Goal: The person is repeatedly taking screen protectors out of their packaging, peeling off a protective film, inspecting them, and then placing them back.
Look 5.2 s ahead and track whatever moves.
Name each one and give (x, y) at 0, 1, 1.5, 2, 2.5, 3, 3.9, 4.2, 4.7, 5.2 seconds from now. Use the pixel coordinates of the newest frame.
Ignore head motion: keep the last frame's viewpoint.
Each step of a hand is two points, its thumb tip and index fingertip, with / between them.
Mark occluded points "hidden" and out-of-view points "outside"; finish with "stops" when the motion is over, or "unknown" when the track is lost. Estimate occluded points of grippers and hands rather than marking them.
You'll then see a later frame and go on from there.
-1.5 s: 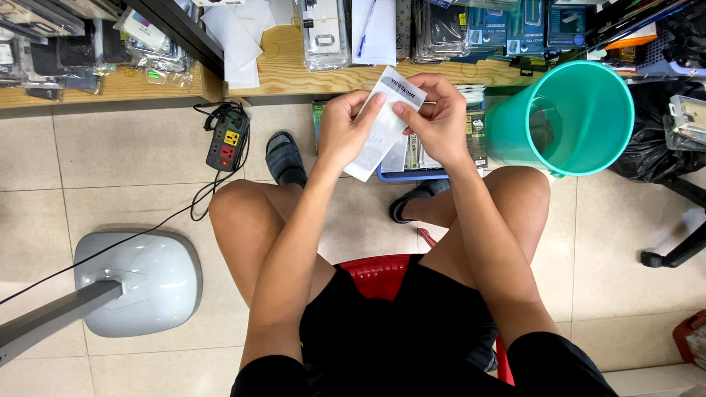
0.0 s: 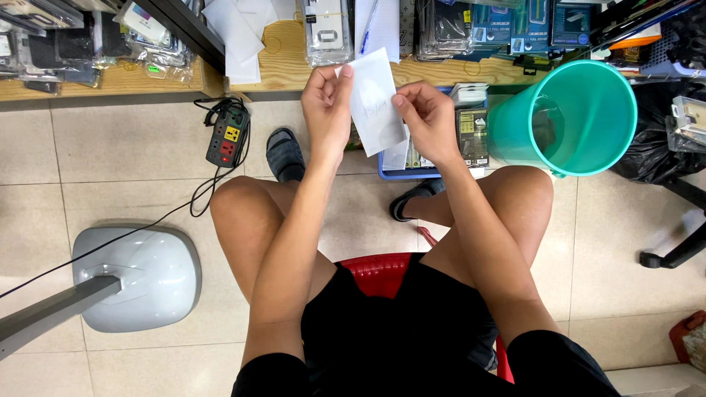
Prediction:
white sleeve with printed protector: (375, 101) (399, 135) (436, 126) (436, 126) (437, 136) stops
translucent white protector sleeve: (394, 158) (394, 158) (394, 158) (394, 158) (394, 158) (400, 136) (389, 139) (357, 95) (366, 105) (355, 121)
left hand: (346, 69)/(347, 74) (346, 72)/(356, 74) (357, 83)/(365, 72) (346, 76)/(349, 67) (351, 80)/(354, 75) (366, 90)/(370, 83) (368, 104)/(370, 96) (361, 96)/(334, 71) (399, 84)/(343, 62) (378, 91)/(346, 74)
right hand: (397, 96)/(396, 100) (391, 139)/(409, 124) (424, 136)/(445, 124) (424, 139)/(441, 128) (390, 151)/(414, 145) (394, 154)/(402, 158) (394, 137)/(394, 143) (378, 95)/(377, 111) (377, 131)/(391, 131) (359, 165)/(372, 134)

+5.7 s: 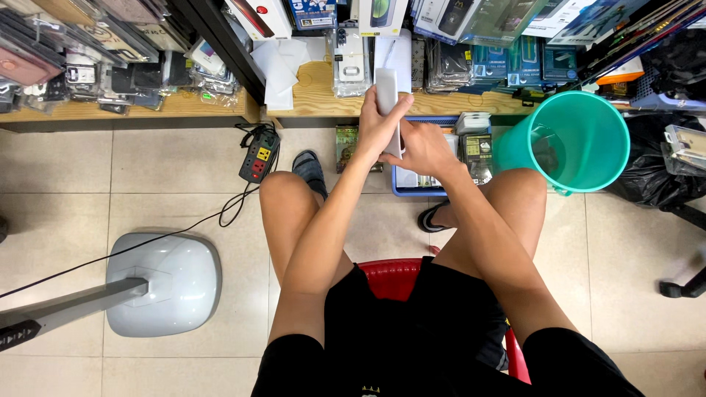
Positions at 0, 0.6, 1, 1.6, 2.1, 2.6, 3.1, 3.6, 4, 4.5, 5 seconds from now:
translucent white protector sleeve: (388, 110) (385, 107) (392, 91) (375, 98) (378, 82) (406, 91) (414, 88) (416, 87) (423, 85) (422, 94) (397, 71)
black screen protector with gorilla print: hidden hidden hidden hidden hidden (420, 87) (427, 92) (444, 80) (448, 76) (490, 56) (442, 79)
left hand: (413, 98)/(385, 85) (406, 98)/(386, 83) (414, 86)/(389, 71) (395, 100)/(379, 85) (397, 94)/(382, 87) (405, 127)/(390, 83) (400, 127)/(399, 80) (405, 132)/(398, 88) (424, 137)/(418, 95) (425, 147)/(409, 104) (384, 83)/(367, 59)
right hand: (386, 155)/(399, 137) (375, 148)/(395, 127) (375, 134)/(402, 117) (384, 154)/(384, 138) (388, 136)/(390, 133) (442, 85)/(432, 78) (434, 90)/(432, 93) (486, 75)/(465, 73) (442, 100)/(448, 59) (508, 64)/(506, 30) (482, 69)/(418, 66)

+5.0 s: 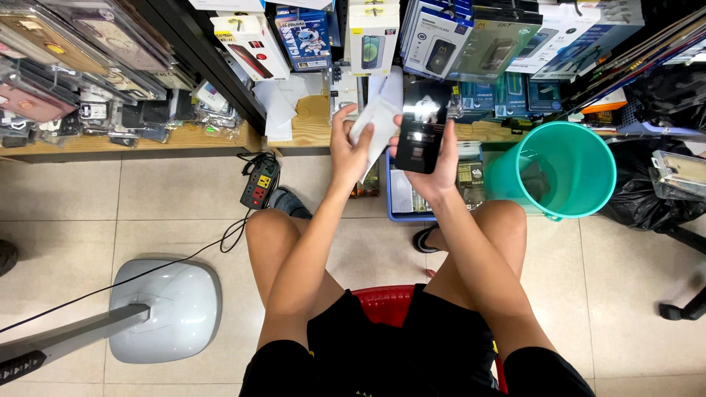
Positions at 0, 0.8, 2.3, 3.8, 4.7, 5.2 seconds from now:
black screen protector with gorilla print: (421, 125) (401, 139) stops
left hand: (370, 127)/(354, 106) (372, 130)/(376, 121) stops
right hand: (456, 117)/(400, 113) (429, 131)/(384, 133) (423, 130)/(372, 143) (422, 132)/(373, 144) stops

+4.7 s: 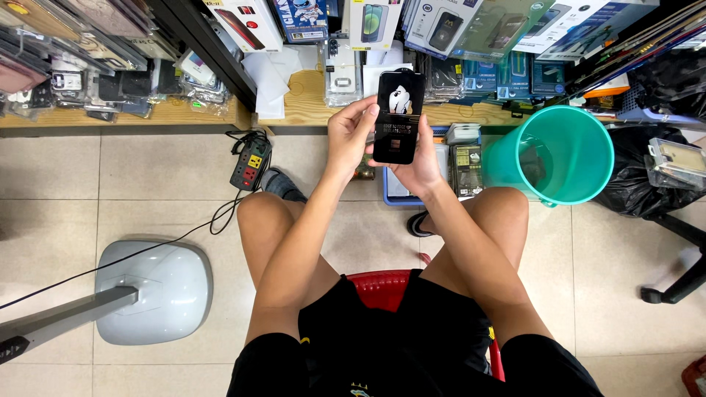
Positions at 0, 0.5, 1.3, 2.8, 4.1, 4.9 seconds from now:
translucent white protector sleeve: hidden hidden hidden hidden (395, 135) (393, 113)
black screen protector with gorilla print: (398, 118) (398, 118) (399, 119) (405, 121) (436, 128) (408, 79)
left hand: (374, 109)/(376, 97) (374, 108)/(375, 96) (376, 109)/(378, 97) (384, 114)/(386, 103) (393, 135)/(396, 121) (394, 104)/(398, 88)
right hand: (427, 113)/(376, 124) (426, 113)/(377, 127) (428, 114)/(380, 127) (435, 114)/(387, 128) (457, 128)/(422, 121) (408, 103)/(417, 76)

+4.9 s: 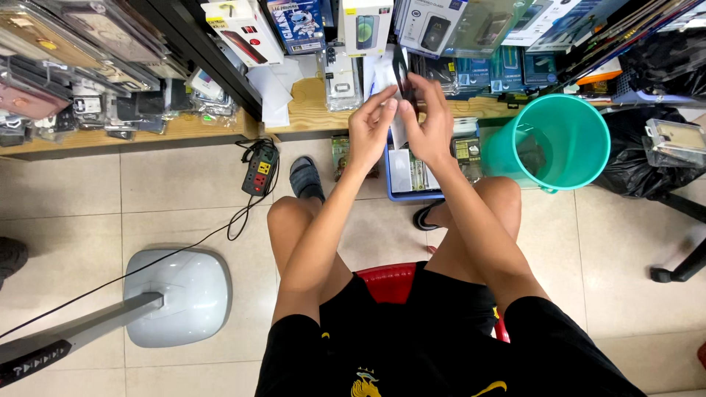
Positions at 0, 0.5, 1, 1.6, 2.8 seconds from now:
translucent white protector sleeve: (392, 110) (388, 119) (372, 121) (366, 127) (366, 124)
black screen protector with gorilla print: (403, 79) (400, 87) (387, 95) stops
left hand: (392, 102)/(394, 88) (384, 96)/(384, 90) (365, 90)/(368, 78) (362, 94)/(359, 77) (366, 92)/(366, 76)
right hand: (404, 100)/(411, 75) (388, 109)/(415, 72) (409, 104)/(406, 82) (407, 109)/(404, 83) (403, 108)/(405, 85)

